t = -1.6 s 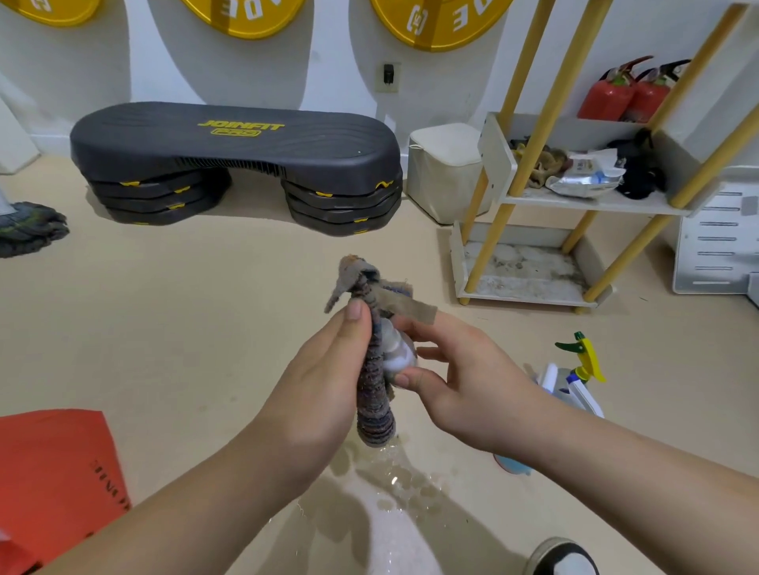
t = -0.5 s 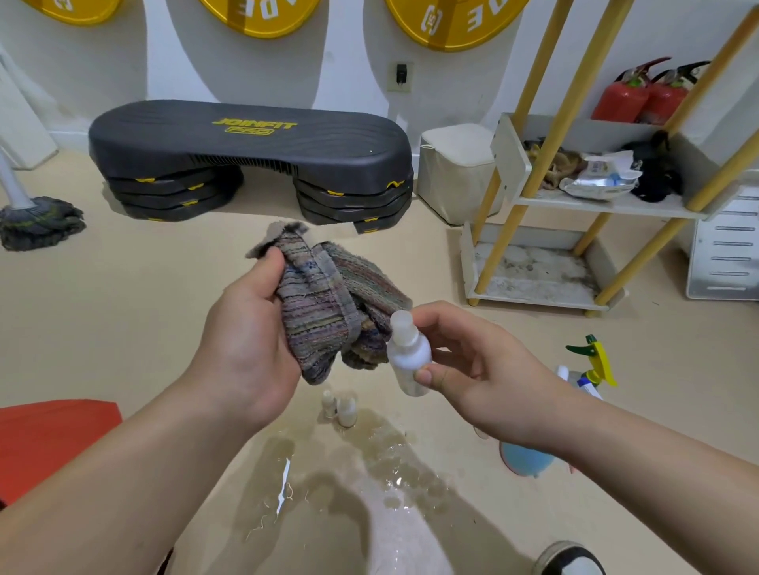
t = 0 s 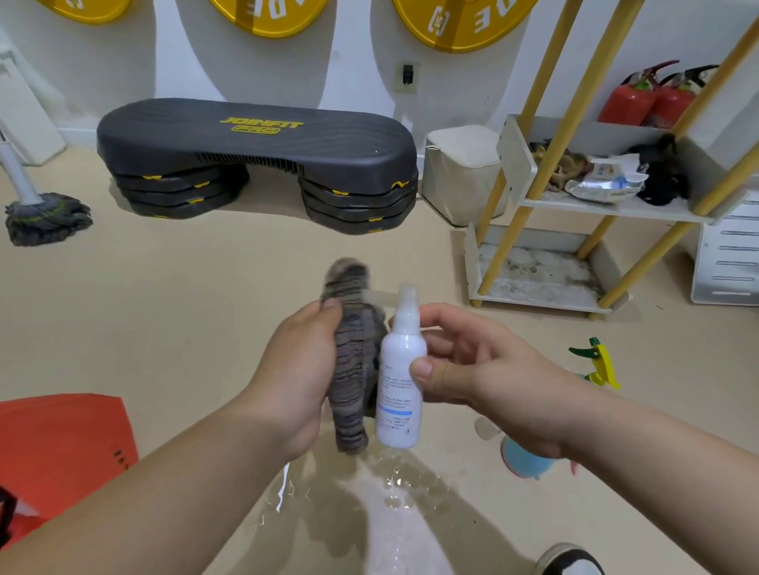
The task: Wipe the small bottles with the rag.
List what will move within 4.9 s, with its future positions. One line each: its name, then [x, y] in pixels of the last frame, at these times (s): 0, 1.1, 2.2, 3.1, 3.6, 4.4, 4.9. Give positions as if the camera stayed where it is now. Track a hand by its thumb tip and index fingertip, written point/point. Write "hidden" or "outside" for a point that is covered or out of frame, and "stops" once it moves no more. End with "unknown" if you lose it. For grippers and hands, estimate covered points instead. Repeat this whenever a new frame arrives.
gray striped rag: [351, 353] [426, 319] [416, 415] [440, 357] [437, 388] [416, 436] [437, 403]
small white spray bottle: [401, 377] [456, 302] [437, 353] [433, 362] [452, 338] [437, 359] [433, 365]
left hand: [340, 295]/[374, 307] [435, 362]/[457, 322] [435, 385]/[444, 348] [432, 323]/[446, 355] [428, 351]/[452, 352] [410, 328]/[446, 363] [444, 350]/[449, 357]
right hand: [417, 369]/[394, 336] [438, 377]/[412, 338] [470, 300]/[453, 305] [454, 318]/[438, 328] [478, 295]/[468, 306] [474, 301]/[454, 304] [428, 321]/[447, 340]

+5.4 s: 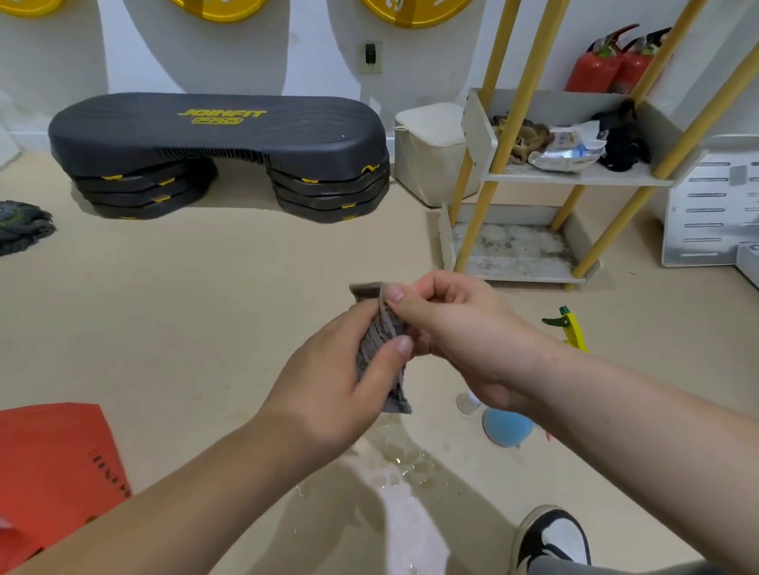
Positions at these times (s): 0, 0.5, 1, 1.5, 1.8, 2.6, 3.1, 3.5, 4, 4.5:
gray striped rag: [379, 344] [379, 427] [370, 417] [386, 385] [366, 427] [343, 417] [389, 326] [355, 395] [361, 418] [355, 459]
small white spray bottle: [382, 348] [379, 355] [380, 345] [354, 387] [375, 358] [378, 345] [385, 335] [391, 327] [430, 345] [434, 385]
left hand: [396, 331]/[404, 334] [362, 313]/[391, 339] [369, 318]/[408, 356] [358, 299]/[381, 339] [369, 313]/[399, 357] [339, 330]/[334, 364] [381, 317]/[397, 322] [355, 315]/[369, 353] [356, 330]/[359, 370] [360, 398]/[360, 405]
right hand: [389, 290]/[402, 307] [398, 272]/[418, 297] [414, 287]/[397, 286] [377, 297]/[388, 316] [397, 273]/[414, 304] [392, 299]/[401, 311] [390, 330]/[391, 334] [392, 284]/[410, 298] [432, 317]/[453, 329] [434, 370]/[444, 375]

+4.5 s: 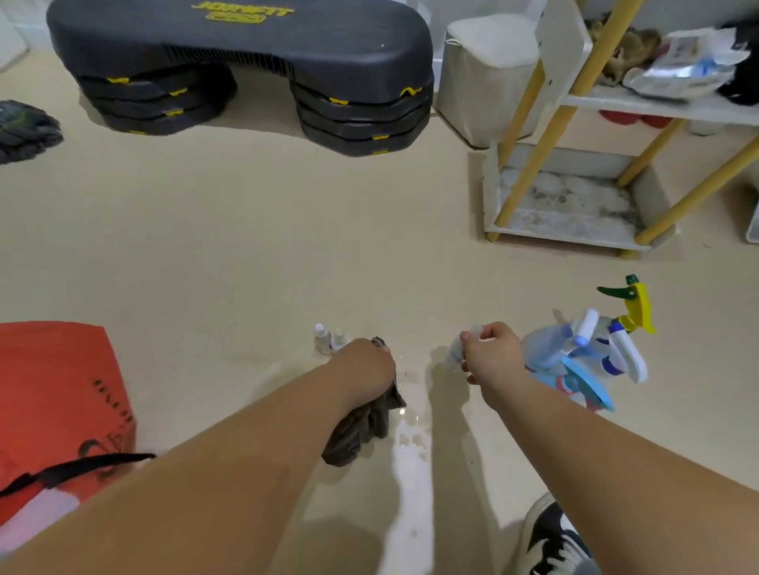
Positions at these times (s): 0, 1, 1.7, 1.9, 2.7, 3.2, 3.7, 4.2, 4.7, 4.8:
gray striped rag: [365, 421] [334, 428] [289, 417] [291, 411] [273, 293] [303, 295] [360, 238] [291, 230] [347, 286] [325, 305]
small white spray bottle: [339, 340] [339, 340] [333, 340] [344, 330] [352, 237] [376, 304] [362, 311] [377, 272] [387, 267] [380, 281]
left hand: [377, 356]/[376, 363] [336, 357]/[344, 383] [286, 358]/[285, 375] [287, 351]/[287, 372] [270, 265]/[289, 245] [289, 177]/[337, 224] [350, 188]/[352, 242] [241, 75]/[242, 171] [365, 137]/[363, 208] [361, 139]/[358, 217]
right hand: [464, 333]/[475, 340] [386, 360]/[394, 372] [337, 345]/[341, 343] [346, 332]/[354, 336] [353, 240]/[380, 237] [378, 276]/[395, 290] [348, 298]/[363, 289] [373, 256]/[370, 262] [393, 278]/[371, 257] [393, 286]/[371, 269]

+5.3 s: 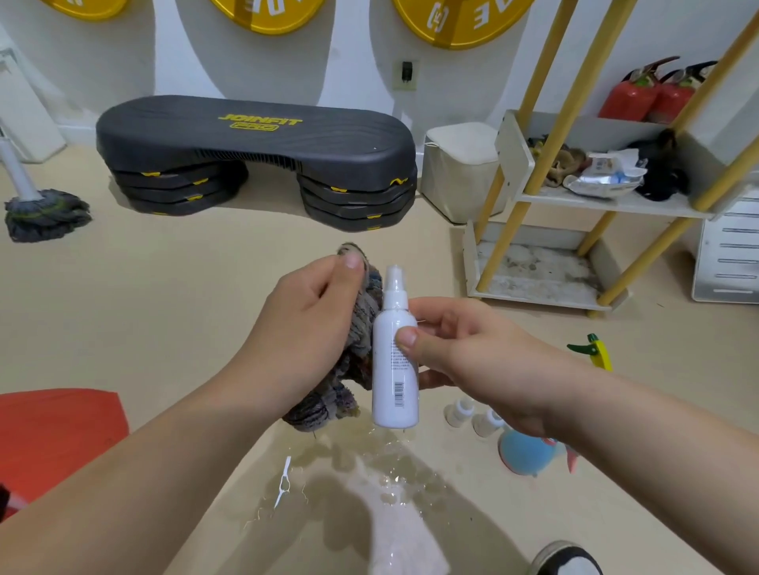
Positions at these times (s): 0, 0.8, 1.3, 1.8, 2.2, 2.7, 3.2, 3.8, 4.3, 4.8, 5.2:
gray striped rag: [350, 356] [373, 403] [377, 420] [408, 366] [440, 378] [419, 375] [378, 402] [376, 421] [399, 395] [392, 413] [366, 427]
small white spray bottle: [395, 356] [412, 352] [416, 335] [427, 309] [444, 306] [439, 300] [423, 331] [413, 345] [422, 346] [432, 347] [407, 359]
left hand: [357, 251]/[361, 305] [377, 323]/[399, 355] [398, 325]/[419, 334] [425, 310]/[407, 283] [433, 363]/[439, 316] [425, 335]/[427, 330] [403, 311]/[441, 344] [403, 343]/[422, 368] [411, 312]/[429, 336] [421, 319]/[442, 358] [425, 337]/[438, 347]
right hand: [400, 333]/[375, 330] [400, 340]/[403, 325] [422, 311]/[409, 308] [415, 334]/[395, 310] [433, 303]/[435, 303] [412, 299]/[413, 324] [443, 290]/[429, 291] [438, 305]/[436, 314] [427, 292]/[446, 304] [432, 284]/[448, 307] [430, 314]/[414, 321]

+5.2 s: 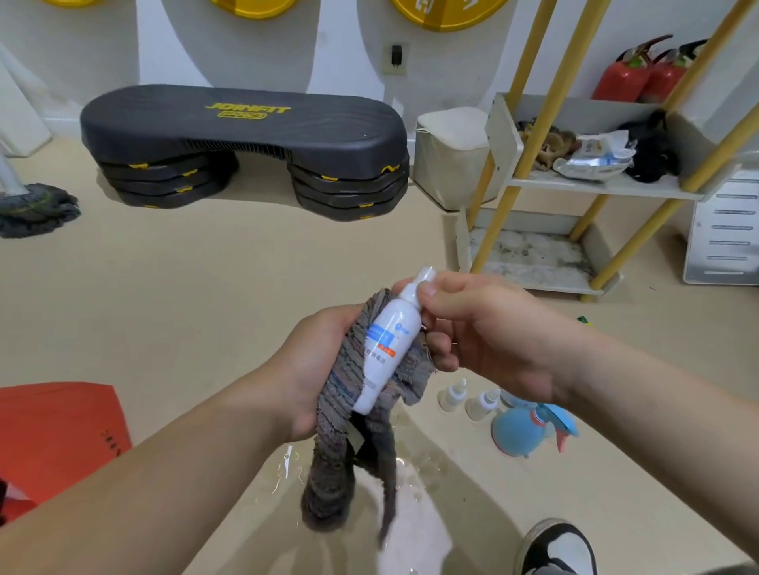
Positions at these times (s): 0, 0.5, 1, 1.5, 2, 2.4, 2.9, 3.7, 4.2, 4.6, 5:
gray striped rag: [350, 409] [365, 405] [380, 380] [375, 406] [407, 289] [438, 312] [416, 458] [399, 461] [353, 461] [248, 464] [271, 450]
small white spray bottle: [390, 341] [404, 331] [406, 304] [412, 311] [412, 377] [460, 380] [505, 410] [495, 445] stops
left hand: [407, 319]/[421, 329] [387, 295]/[414, 331] [372, 271]/[410, 309] [374, 311]/[400, 350] [393, 262]/[401, 301] [434, 299]/[430, 335] [430, 362]/[419, 400] [408, 391]/[407, 423] [359, 383]/[355, 415] [258, 389]/[248, 407] [268, 399]/[261, 415]
right hand: [413, 297]/[397, 304] [409, 286]/[404, 302] [404, 284]/[404, 309] [411, 289]/[421, 284] [395, 351]/[401, 339] [444, 347]/[458, 349] [500, 401]/[517, 397] [492, 444]/[508, 447] [360, 420]/[352, 427] [323, 401]/[332, 401] [311, 395]/[320, 378]

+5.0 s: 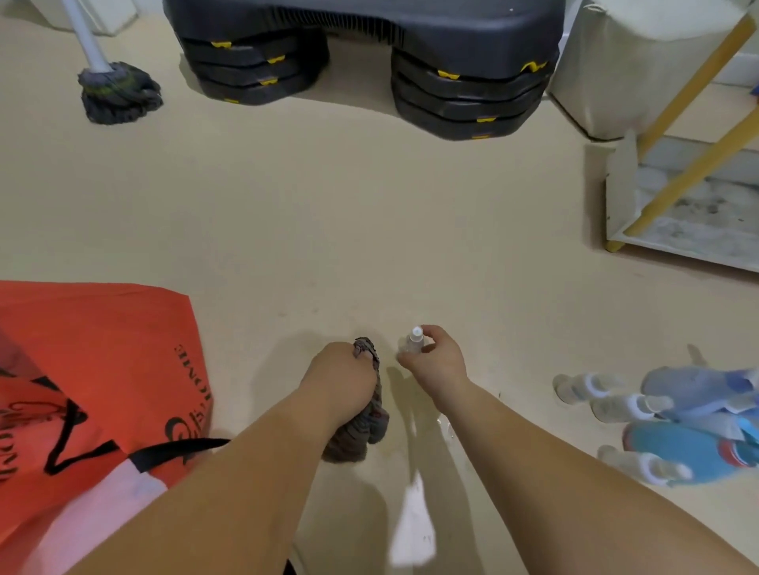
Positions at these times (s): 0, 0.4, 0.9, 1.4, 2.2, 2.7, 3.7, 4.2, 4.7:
gray striped rag: [362, 421] [353, 369] [439, 366] [662, 508] [696, 499] [743, 424] [743, 557] outside outside
small clear spray bottle: [413, 343] [415, 347] [541, 272] outside outside outside outside outside hidden
left hand: [359, 353]/[353, 376] [400, 365]/[355, 360] [465, 253]/[496, 280] [705, 131]/[676, 227] outside outside outside outside/[751, 382] [701, 425]/[679, 457]
right hand: [402, 352]/[413, 333] [411, 337]/[428, 343] [526, 259]/[544, 262] outside outside outside outside/[714, 290] outside [709, 386]/[716, 427]

